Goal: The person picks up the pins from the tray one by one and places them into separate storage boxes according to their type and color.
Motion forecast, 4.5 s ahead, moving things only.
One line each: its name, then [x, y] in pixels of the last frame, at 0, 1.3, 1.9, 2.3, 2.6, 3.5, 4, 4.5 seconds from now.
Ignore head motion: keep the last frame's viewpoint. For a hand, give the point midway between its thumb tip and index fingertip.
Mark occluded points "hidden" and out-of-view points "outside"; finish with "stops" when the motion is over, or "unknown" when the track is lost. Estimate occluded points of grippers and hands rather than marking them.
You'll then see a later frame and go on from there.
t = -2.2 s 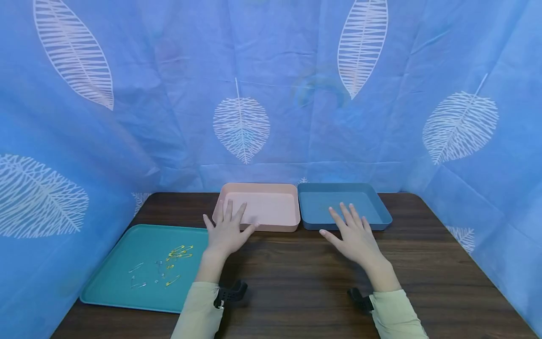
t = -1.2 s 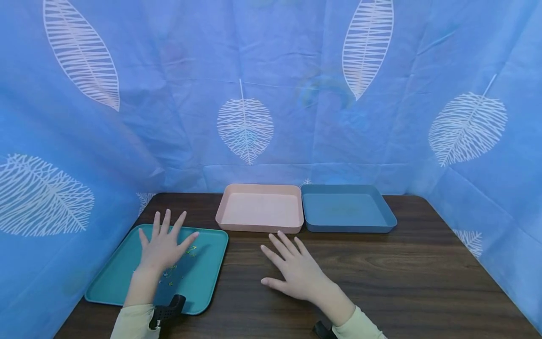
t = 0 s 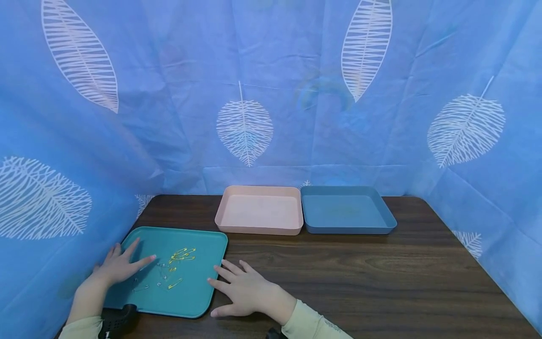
teal tray: [161, 269] [211, 277] [250, 278] [270, 279] [287, 279] [314, 275] stops
left hand: [151, 247] [186, 269] [215, 281] [231, 285] [246, 287] unknown
right hand: [214, 297] [269, 299] [308, 300] [328, 302] [344, 301] [374, 293] [367, 281] [349, 259]

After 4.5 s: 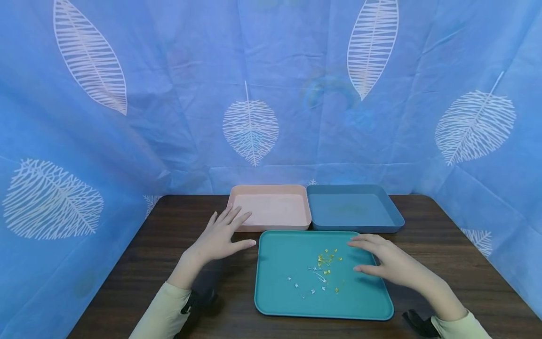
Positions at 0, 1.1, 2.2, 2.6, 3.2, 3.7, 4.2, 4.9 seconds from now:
gold safety pin: [331, 259] [331, 259] [333, 261] [337, 259] [344, 256] [336, 247] [315, 231] [291, 212]
left hand: [258, 227] [249, 204] [249, 206] unknown
right hand: [356, 258] [344, 257] [351, 263] [354, 261] [356, 255] [347, 246] [326, 234] [302, 213]

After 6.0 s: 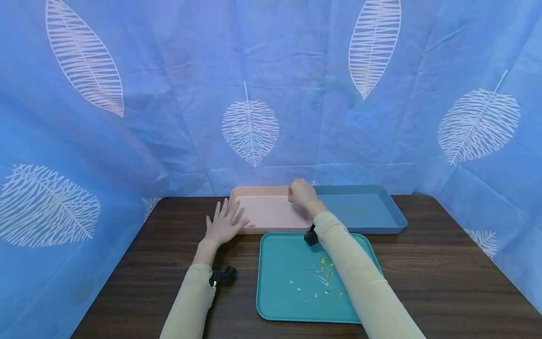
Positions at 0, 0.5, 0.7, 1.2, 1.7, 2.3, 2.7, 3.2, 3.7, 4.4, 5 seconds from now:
gold safety pin: [285, 197] [285, 208] stops
gold safety pin: [328, 255] [328, 255] [328, 255] [328, 255] [328, 255] [328, 255] [328, 255] [327, 255] [325, 255] [311, 239] [297, 220]
right hand: [300, 198] [302, 197] [303, 197] [314, 199] [325, 210] [328, 235] [331, 252] [333, 257] [334, 255] [318, 237] [304, 219]

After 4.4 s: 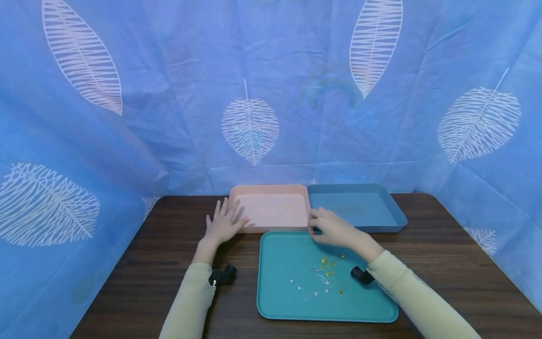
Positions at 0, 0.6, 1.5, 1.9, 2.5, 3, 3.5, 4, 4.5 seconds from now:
gold safety pin: [312, 238] [298, 219] [289, 208] stops
right hand: [319, 236] [304, 217] [300, 206] [300, 206] [304, 206] [310, 211] [322, 220] [333, 232] [343, 247]

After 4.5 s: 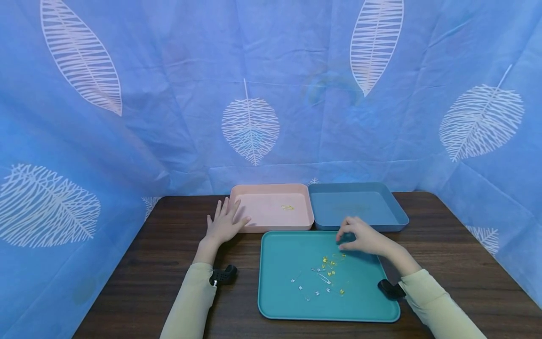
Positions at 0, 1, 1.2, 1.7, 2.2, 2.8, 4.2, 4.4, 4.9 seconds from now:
gold safety pin: [340, 257] [341, 257] [340, 257] [328, 247] [314, 231] [299, 218] [279, 206] [279, 207] [282, 215]
right hand: [344, 246] [350, 256] [349, 255] [337, 245] [321, 231] [306, 216] [287, 204] [286, 203] [292, 203]

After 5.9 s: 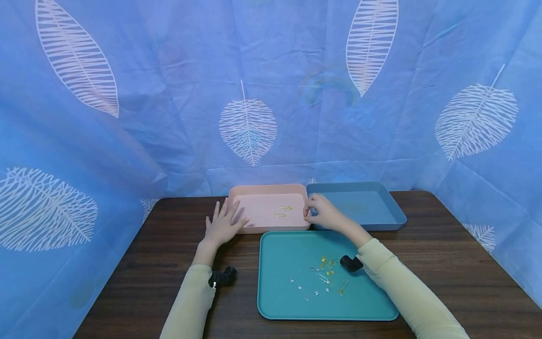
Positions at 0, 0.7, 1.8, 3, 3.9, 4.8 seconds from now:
gold safety pin: [332, 263] [332, 263] [332, 263] [332, 256] [312, 235] [297, 216]
right hand: [312, 219] [328, 236] [345, 259] [342, 254] [319, 234] [303, 213]

